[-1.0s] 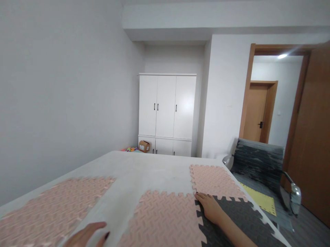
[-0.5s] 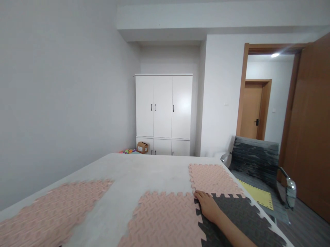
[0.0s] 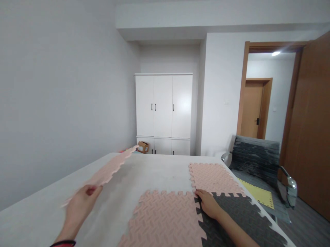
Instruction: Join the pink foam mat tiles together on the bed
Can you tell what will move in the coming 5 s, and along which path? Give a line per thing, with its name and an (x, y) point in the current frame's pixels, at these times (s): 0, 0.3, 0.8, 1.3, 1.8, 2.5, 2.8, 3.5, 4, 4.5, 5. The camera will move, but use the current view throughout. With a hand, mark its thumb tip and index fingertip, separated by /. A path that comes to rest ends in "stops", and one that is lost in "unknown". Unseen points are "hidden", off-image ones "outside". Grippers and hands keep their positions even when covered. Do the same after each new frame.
pink foam mat tile: (149, 175) (172, 167) (173, 176) stops
right hand: (202, 202)/(194, 192) (205, 178)/(201, 176) (195, 191)/(194, 190) (194, 192)/(193, 191) (194, 191)/(193, 192) (183, 200)/(179, 193) (184, 201)/(178, 187) (180, 202)/(174, 195) (192, 187)/(193, 188) (194, 180)/(193, 182) (191, 175)/(191, 176)

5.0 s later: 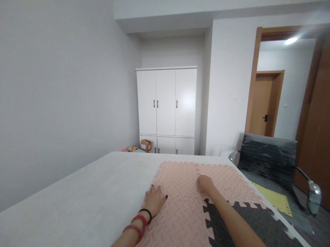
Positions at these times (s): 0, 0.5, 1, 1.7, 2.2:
right hand: (200, 180)/(199, 181) (197, 176)/(197, 176) (195, 172)/(195, 169) (197, 173)/(195, 165) unknown

